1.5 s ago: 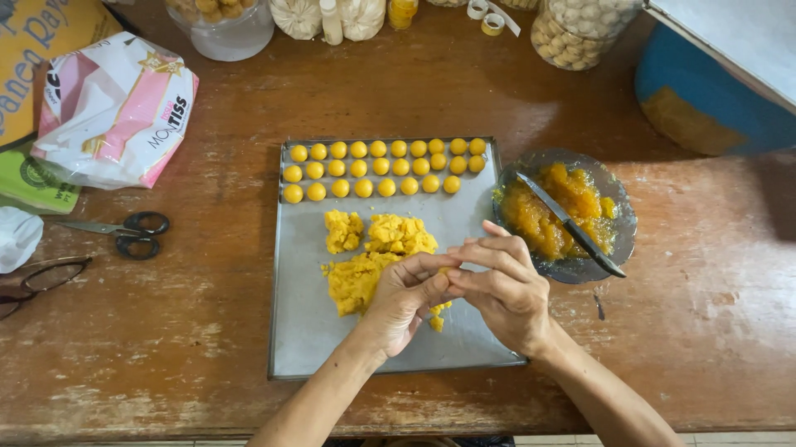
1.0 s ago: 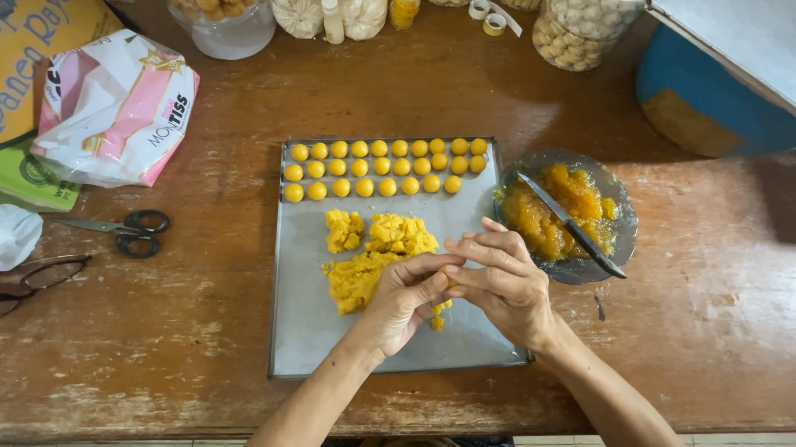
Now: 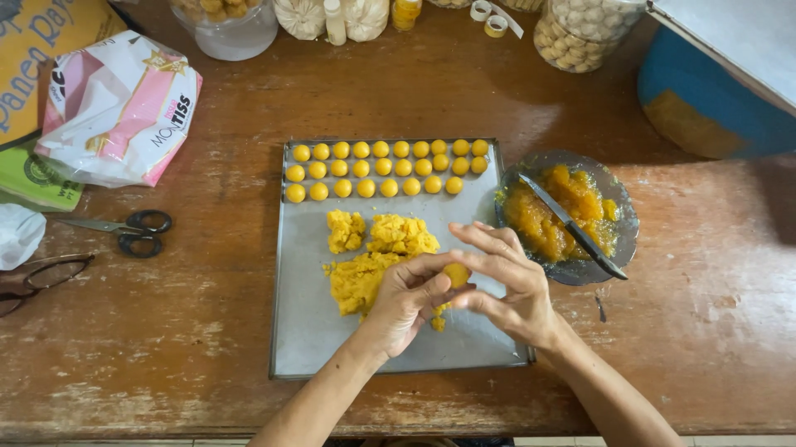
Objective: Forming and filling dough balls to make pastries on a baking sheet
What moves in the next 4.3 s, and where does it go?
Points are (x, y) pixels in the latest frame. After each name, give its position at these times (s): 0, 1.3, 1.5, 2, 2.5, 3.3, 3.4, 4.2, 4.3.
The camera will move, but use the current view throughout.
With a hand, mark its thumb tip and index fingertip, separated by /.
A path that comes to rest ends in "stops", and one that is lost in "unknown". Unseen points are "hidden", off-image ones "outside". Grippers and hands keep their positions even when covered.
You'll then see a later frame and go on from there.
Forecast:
yellow dough ball: (456, 274) hidden hidden (411, 286) (428, 283) (454, 278) (454, 278) (446, 278) (414, 295)
left hand: (448, 278)/(457, 261) (380, 240)/(451, 223) (355, 227)/(415, 197) (357, 231)/(427, 208) (371, 236)/(434, 219) (440, 267)/(465, 270) (449, 274)/(463, 268) (414, 247)/(463, 245) (385, 239)/(441, 220)
right hand: (449, 302)/(447, 254) (405, 375)/(386, 301) (414, 392)/(380, 323) (417, 331)/(409, 276) (412, 364)/(396, 294) (439, 295)/(445, 257) (441, 292)/(446, 257) (428, 294)/(431, 255) (415, 357)/(401, 274)

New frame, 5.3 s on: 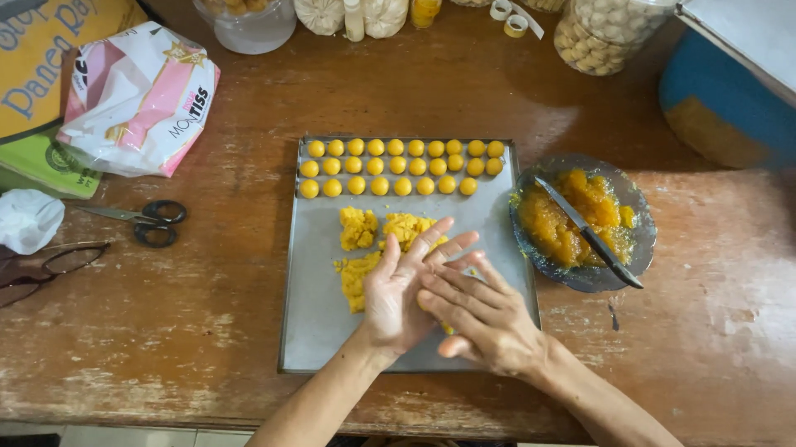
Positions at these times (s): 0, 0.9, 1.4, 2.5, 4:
yellow dough ball: hidden hidden (445, 291) hidden (488, 187)
left hand: (391, 234)/(453, 222) (386, 231)/(447, 214) (401, 236)/(457, 220) (398, 240)/(458, 220) (460, 286)/(486, 268)
right hand: (440, 354)/(423, 295) (435, 364)/(408, 304) (441, 307)/(435, 270) (433, 390)/(400, 325) (489, 203)/(486, 182)

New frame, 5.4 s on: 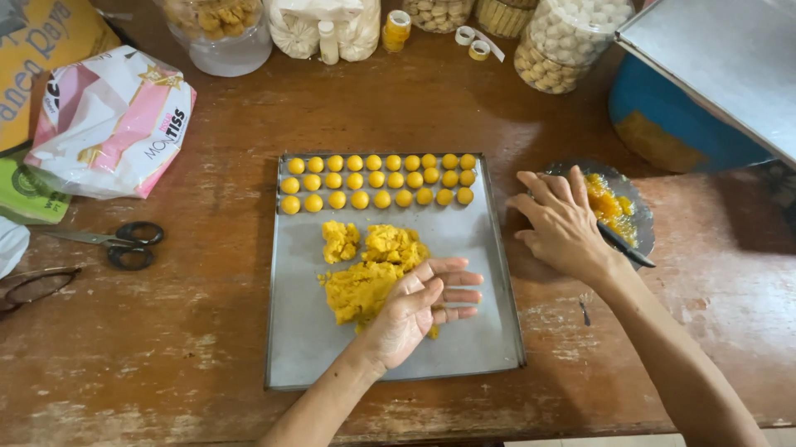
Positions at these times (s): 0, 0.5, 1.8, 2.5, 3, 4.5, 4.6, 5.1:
small piece of yellow dough: hidden hidden (429, 250) (440, 258) (439, 258) (450, 262) (448, 264) (445, 268)
left hand: (443, 283)/(466, 267) (372, 226)/(396, 201) (395, 240)/(403, 217) (456, 267)/(452, 231) (431, 262)/(449, 239) (445, 267)/(451, 230) (440, 266)/(450, 234) (435, 266)/(449, 236)
right hand: (524, 238)/(514, 204) (412, 274)/(416, 241) (441, 254)/(434, 248) (441, 269)/(438, 253) (449, 265)/(448, 255) (455, 256)/(456, 254) (455, 257)/(452, 257) (447, 260)/(440, 257)

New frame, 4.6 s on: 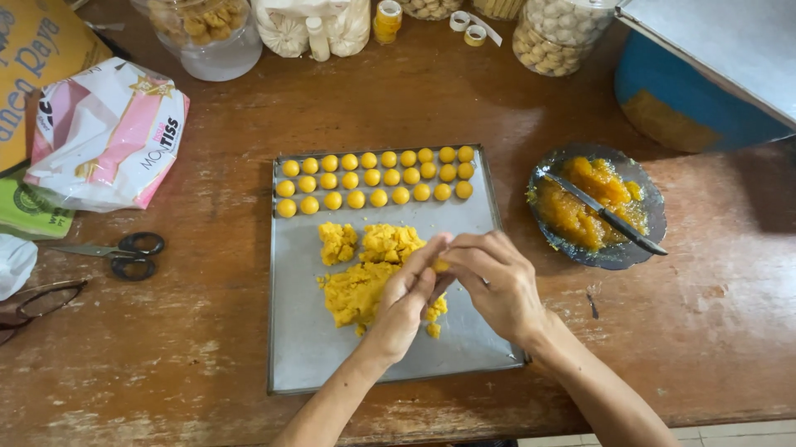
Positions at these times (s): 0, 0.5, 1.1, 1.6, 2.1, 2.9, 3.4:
small piece of yellow dough: (440, 264) (438, 268) (450, 272) (458, 275) (459, 279) (463, 280) (469, 275)
glass bowl of pineapple jam: (597, 206) (597, 206) (597, 206) (597, 206) (595, 206) (565, 213) (565, 213)
black-handled knife: (603, 212) (603, 212) (603, 212) (603, 212) (603, 212) (575, 215) (595, 253)
left hand: (432, 267)/(443, 233) (428, 267)/(442, 234) (433, 274)/(438, 241) (452, 281)/(463, 253) (449, 279)/(466, 261) (454, 290)/(469, 268) (456, 284)/(471, 262)
right hand: (447, 258)/(443, 258) (439, 260)/(431, 258) (458, 269)/(440, 267) (486, 278)/(469, 253) (638, 171)/(641, 165) (602, 237)/(589, 210) (651, 281)/(618, 249)

